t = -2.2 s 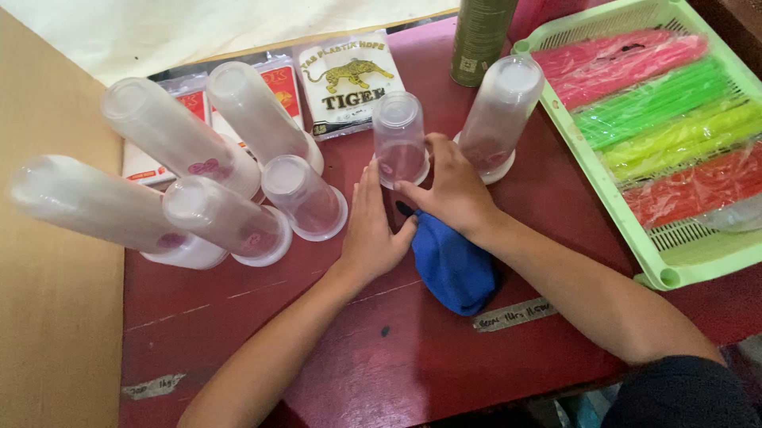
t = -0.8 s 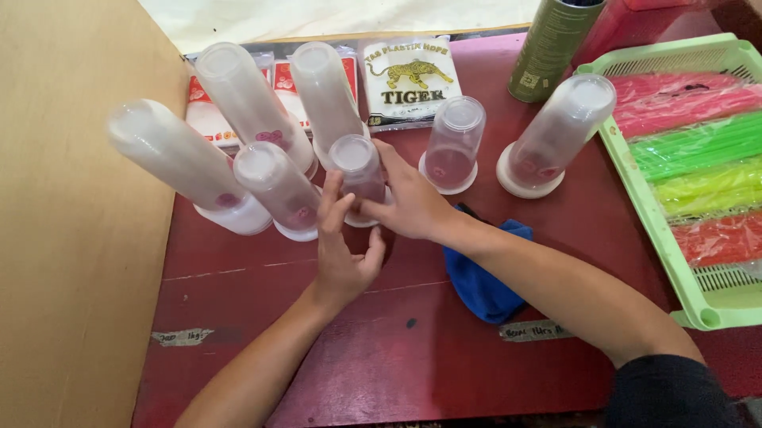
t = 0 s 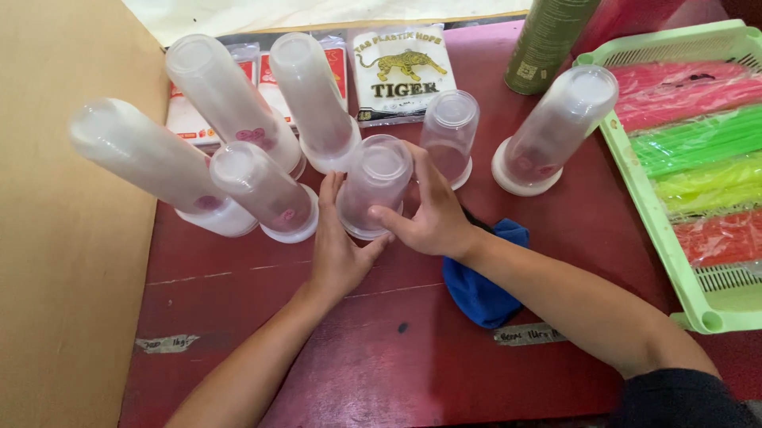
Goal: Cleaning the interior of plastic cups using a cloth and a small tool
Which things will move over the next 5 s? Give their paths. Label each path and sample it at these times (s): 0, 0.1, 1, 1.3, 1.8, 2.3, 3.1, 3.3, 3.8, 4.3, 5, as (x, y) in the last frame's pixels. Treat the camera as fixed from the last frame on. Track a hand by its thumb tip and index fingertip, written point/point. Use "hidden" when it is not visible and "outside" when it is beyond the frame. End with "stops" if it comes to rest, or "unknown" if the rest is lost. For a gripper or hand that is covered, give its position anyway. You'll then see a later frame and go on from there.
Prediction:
clear plastic cup with pink sticker: (375, 187) (381, 180) (469, 109) (428, 134) (455, 153) (419, 241) (414, 249) (410, 248) (405, 263) (429, 244) (423, 264)
blue cloth with black strap: (485, 278) (485, 278) (485, 278) (485, 278) (485, 278) (485, 278) (488, 266) (475, 251) (465, 284) (490, 248) (493, 246)
left hand: (391, 238)/(330, 171) (391, 240)/(336, 171) (391, 220)/(326, 167) (376, 204)/(314, 162) (362, 209)/(308, 177) (453, 274)/(379, 198) (431, 278)/(399, 202) (421, 275)/(400, 208) (436, 291)/(406, 224) (460, 263)/(438, 206) (447, 281)/(432, 225)
right hand: (370, 210)/(392, 140) (377, 203)/(402, 138) (444, 163)/(537, 71) (419, 170)/(464, 96) (452, 190)/(484, 112) (427, 280)/(418, 193) (459, 219)/(449, 202) (468, 209)/(465, 190) (440, 261)/(426, 238) (462, 249)/(453, 233) (450, 265)/(445, 249)

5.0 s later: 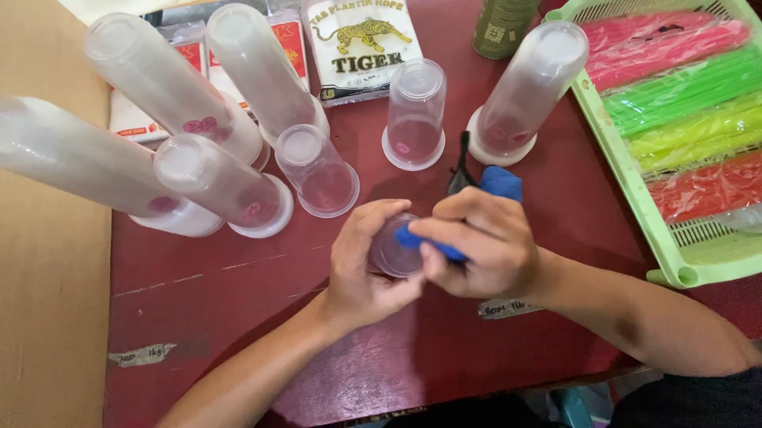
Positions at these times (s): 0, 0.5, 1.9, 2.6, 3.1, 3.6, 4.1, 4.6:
clear plastic cup with pink sticker: (399, 245) (401, 241) (403, 243) (383, 232) (390, 224) (395, 233) stops
blue cloth with black strap: (466, 222) (458, 238) (482, 223) (438, 250) (444, 248) stops
left hand: (423, 260)/(401, 205) (422, 255)/(410, 201) (422, 252)/(405, 205) (418, 258)/(385, 199) (413, 249)/(393, 172) (416, 260)/(399, 190) (409, 264)/(389, 198) (395, 266)/(390, 195)
right hand: (422, 247)/(417, 230) (414, 259)/(402, 249) (420, 227)/(414, 222) (413, 222)/(408, 205) (421, 205)/(416, 188) (426, 200)/(415, 186) (428, 206)/(416, 191) (425, 211)/(411, 192)

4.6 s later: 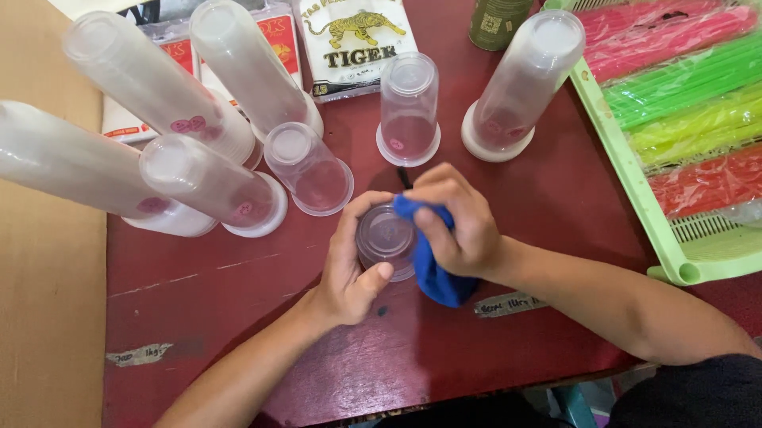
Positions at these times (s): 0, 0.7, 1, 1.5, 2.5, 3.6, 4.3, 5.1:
blue cloth with black strap: (439, 253) (437, 255) (438, 249) (439, 242) (441, 240) (445, 233) (445, 230) (443, 224)
left hand: (388, 268)/(384, 195) (369, 251)/(368, 179) (404, 251)/(365, 192) (379, 248)/(359, 173) (376, 234)/(370, 176) (377, 222)/(380, 169) (385, 228)/(351, 153) (374, 223)/(381, 172)
right hand: (418, 211)/(404, 192) (417, 215)/(409, 197) (417, 196)/(405, 183) (420, 190)/(408, 175) (420, 200)/(414, 180) (426, 185)/(423, 171) (406, 227)/(396, 213) (417, 205)/(406, 189)

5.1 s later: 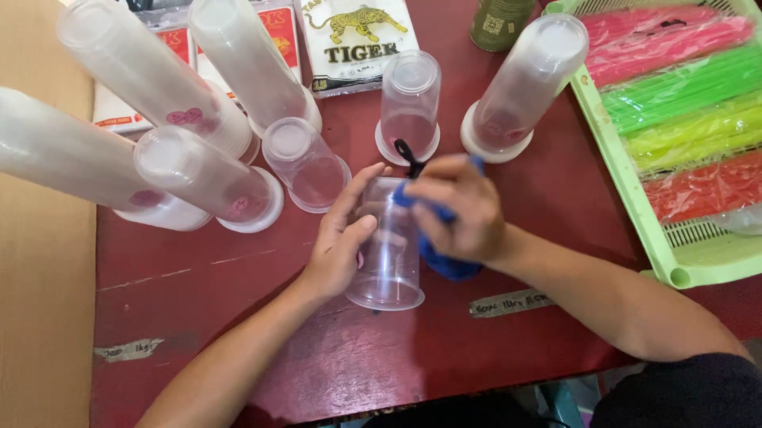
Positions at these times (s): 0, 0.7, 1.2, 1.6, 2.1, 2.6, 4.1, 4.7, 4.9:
clear plastic cup with pink sticker: (386, 244) (379, 239) (378, 243) (380, 246) (381, 228) (384, 237) stops
left hand: (373, 221)/(381, 169) (354, 205)/(361, 164) (363, 200)/(374, 169) (370, 203)/(385, 176) (356, 194)/(367, 158) (372, 206)/(380, 163) (369, 206)/(377, 160) (381, 214)/(383, 165) (379, 212)/(375, 162)
right hand: (417, 204)/(407, 188) (400, 272)/(380, 263) (395, 252)/(382, 243) (419, 196)/(409, 178) (406, 213)/(399, 196) (418, 190)/(414, 172) (419, 194)/(412, 178) (413, 223)/(406, 198) (419, 202)/(412, 186)

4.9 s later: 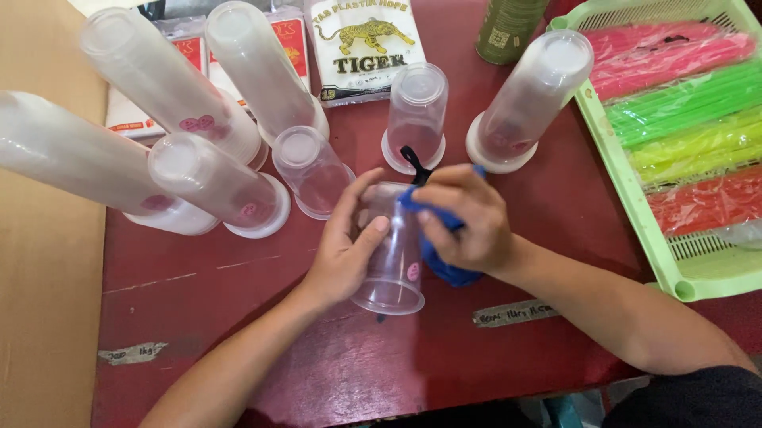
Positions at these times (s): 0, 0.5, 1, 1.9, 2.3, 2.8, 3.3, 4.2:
blue cloth with black strap: (444, 229) (451, 227) (453, 219) (458, 221) (447, 211) (449, 226) (450, 232) (450, 232)
left hand: (384, 221)/(380, 172) (387, 225)/(388, 177) (375, 216)/(380, 170) (374, 213)/(379, 166) (369, 211)/(374, 165) (371, 210)/(378, 162) (383, 221)/(385, 167) (387, 223)/(377, 176)
right hand: (423, 212)/(417, 196) (427, 195)/(416, 181) (410, 215)/(391, 213) (421, 196)/(413, 178) (398, 263)/(388, 259) (409, 228)/(398, 214) (425, 189)/(423, 177) (418, 201)/(412, 186)

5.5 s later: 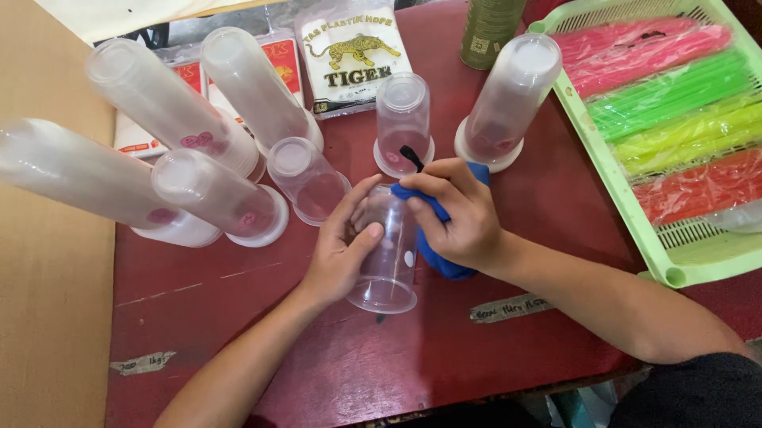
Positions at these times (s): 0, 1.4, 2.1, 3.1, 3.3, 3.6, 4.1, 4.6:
clear plastic cup with pink sticker: (385, 248) (384, 245) (381, 240) (383, 245) (371, 233) (390, 237) (381, 230) (380, 230)
left hand: (380, 227)/(377, 174) (369, 214)/(381, 181) (370, 215)/(374, 172) (369, 221)/(378, 176) (353, 208)/(355, 169) (372, 222)/(365, 173) (363, 212)/(360, 168) (364, 213)/(360, 171)
right hand: (415, 195)/(402, 179) (411, 200)/(404, 182) (409, 209)/(397, 195) (411, 200)/(404, 182) (391, 264)/(375, 258) (414, 199)/(402, 184) (392, 256)/(380, 246) (392, 252)/(379, 242)

